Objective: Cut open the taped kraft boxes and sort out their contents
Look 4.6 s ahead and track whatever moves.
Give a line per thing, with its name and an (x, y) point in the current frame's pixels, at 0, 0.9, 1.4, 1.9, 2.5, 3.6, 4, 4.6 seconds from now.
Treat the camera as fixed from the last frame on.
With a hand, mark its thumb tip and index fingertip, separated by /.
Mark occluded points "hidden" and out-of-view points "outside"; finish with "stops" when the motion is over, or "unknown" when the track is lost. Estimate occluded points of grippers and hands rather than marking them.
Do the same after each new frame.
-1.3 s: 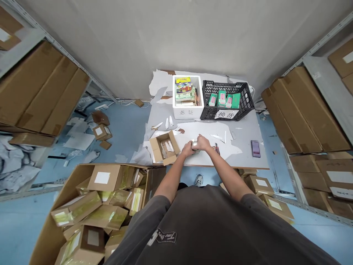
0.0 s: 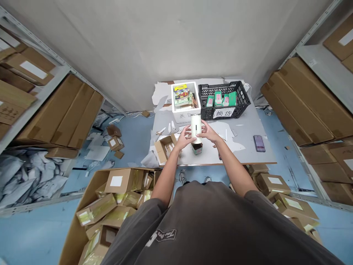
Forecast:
white cylindrical bottle: (196, 129) (196, 124) (197, 124) (196, 124) (196, 127) (199, 129) (198, 137) (200, 140)
left hand: (197, 138)/(192, 125) (202, 138)/(191, 120) (202, 138)/(189, 118) unknown
right hand: (196, 137)/(198, 119) (196, 135)/(198, 119) (196, 135)/(199, 118) (194, 135)/(198, 119) (198, 131)/(198, 123) (197, 137)/(197, 125) (196, 143)/(198, 133) (197, 147)/(197, 137)

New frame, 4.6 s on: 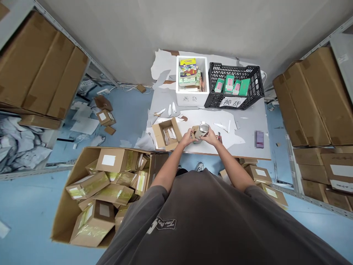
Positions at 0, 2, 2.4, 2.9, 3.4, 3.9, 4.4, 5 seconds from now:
green and pink product box: (197, 135) (196, 137) (196, 138) (196, 139) (195, 141) (201, 130) (224, 80) (222, 83)
left hand: (198, 141)/(194, 134) (196, 137)/(197, 130) (195, 139)/(198, 135) (196, 141)/(197, 139) (196, 146)/(192, 136) (200, 131)/(196, 125) (219, 88)/(217, 79) (199, 77)/(194, 69)
right hand: (199, 137)/(201, 126) (198, 142)/(200, 134) (201, 141)/(202, 136) (201, 142)/(199, 139) (199, 145)/(202, 136) (199, 131)/(202, 124) (223, 77)/(227, 74) (226, 67)/(226, 63)

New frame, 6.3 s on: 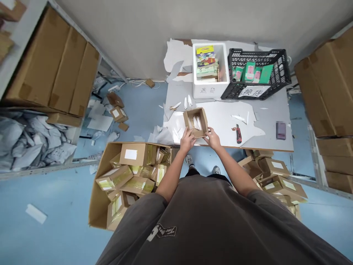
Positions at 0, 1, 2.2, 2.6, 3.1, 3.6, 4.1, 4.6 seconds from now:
open kraft shipping box: (196, 123) outside hidden hidden hidden hidden hidden hidden
yellow-taped kraft box: (114, 178) (114, 178) (114, 178) (114, 178) (116, 179) (114, 181) (100, 198) (122, 195)
left hand: (195, 139)/(195, 140) (330, 224)/(331, 226) (171, 174)/(161, 166) (127, 199)/(112, 198) (120, 179)/(114, 183) (129, 186)/(121, 184) (112, 206)/(84, 211) (119, 208)/(93, 199)
right hand: (204, 138)/(204, 137) (329, 235)/(330, 232) (200, 152)/(195, 140) (138, 171)/(123, 163) (132, 175)/(119, 169) (128, 181)/(118, 176) (125, 194)/(102, 193) (146, 195)/(119, 196)

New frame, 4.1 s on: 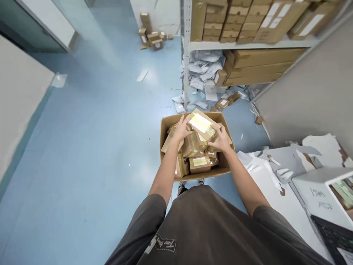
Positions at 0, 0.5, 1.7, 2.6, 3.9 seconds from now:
yellow-taped kraft box: (202, 124) (224, 146) (274, 207) (286, 204) (283, 208)
left hand: (193, 133)/(190, 116) (208, 144)/(221, 127) (264, 208)/(274, 196) (282, 204)/(285, 201) (302, 203)/(293, 198)
right hand: (208, 142)/(211, 127) (225, 166)/(232, 147) (273, 220)/(285, 211) (286, 214)/(291, 209) (300, 210)/(297, 209)

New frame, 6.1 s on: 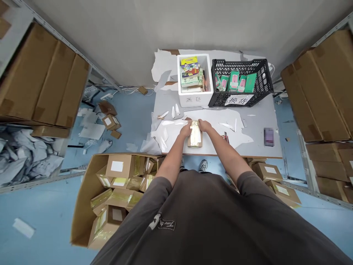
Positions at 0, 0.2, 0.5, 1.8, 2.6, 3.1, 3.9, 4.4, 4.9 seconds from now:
yellow-taped kraft box: (195, 134) (196, 133) (196, 132) (199, 134) (204, 135) (203, 133) (197, 138) stops
red and black utility knife: (226, 138) (226, 138) (229, 139) (195, 129) (211, 148) (214, 147) (219, 147) (220, 149) (218, 154)
left hand: (192, 129)/(191, 120) (191, 136)/(192, 122) (191, 140)/(192, 122) (202, 141)/(195, 126) (201, 143)/(198, 127) (204, 145)/(208, 141) (203, 149)/(203, 138) stops
right hand: (199, 125)/(199, 121) (210, 130)/(210, 122) (229, 140)/(230, 134) (197, 131)/(199, 126) (212, 153)/(212, 150) unknown

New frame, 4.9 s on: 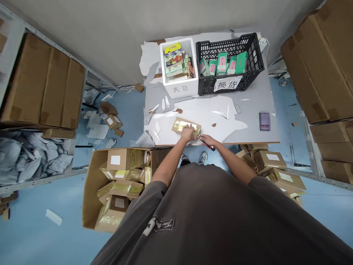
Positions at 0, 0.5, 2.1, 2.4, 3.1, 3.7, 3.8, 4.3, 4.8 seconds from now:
red and black utility knife: (207, 143) (210, 142) (207, 134) (207, 133) (206, 130) (203, 126) (203, 130) (202, 117) (208, 131)
left hand: (195, 141)/(194, 128) (192, 133)/(192, 121) (196, 132)/(192, 126) (194, 131)/(192, 127) (191, 129)/(188, 125) (189, 141)/(196, 136) (189, 138)/(195, 136) (190, 132)/(193, 124) (193, 134)/(193, 122)
right hand: (200, 138)/(201, 142) (204, 136)/(204, 139) (205, 136)/(207, 133) unknown

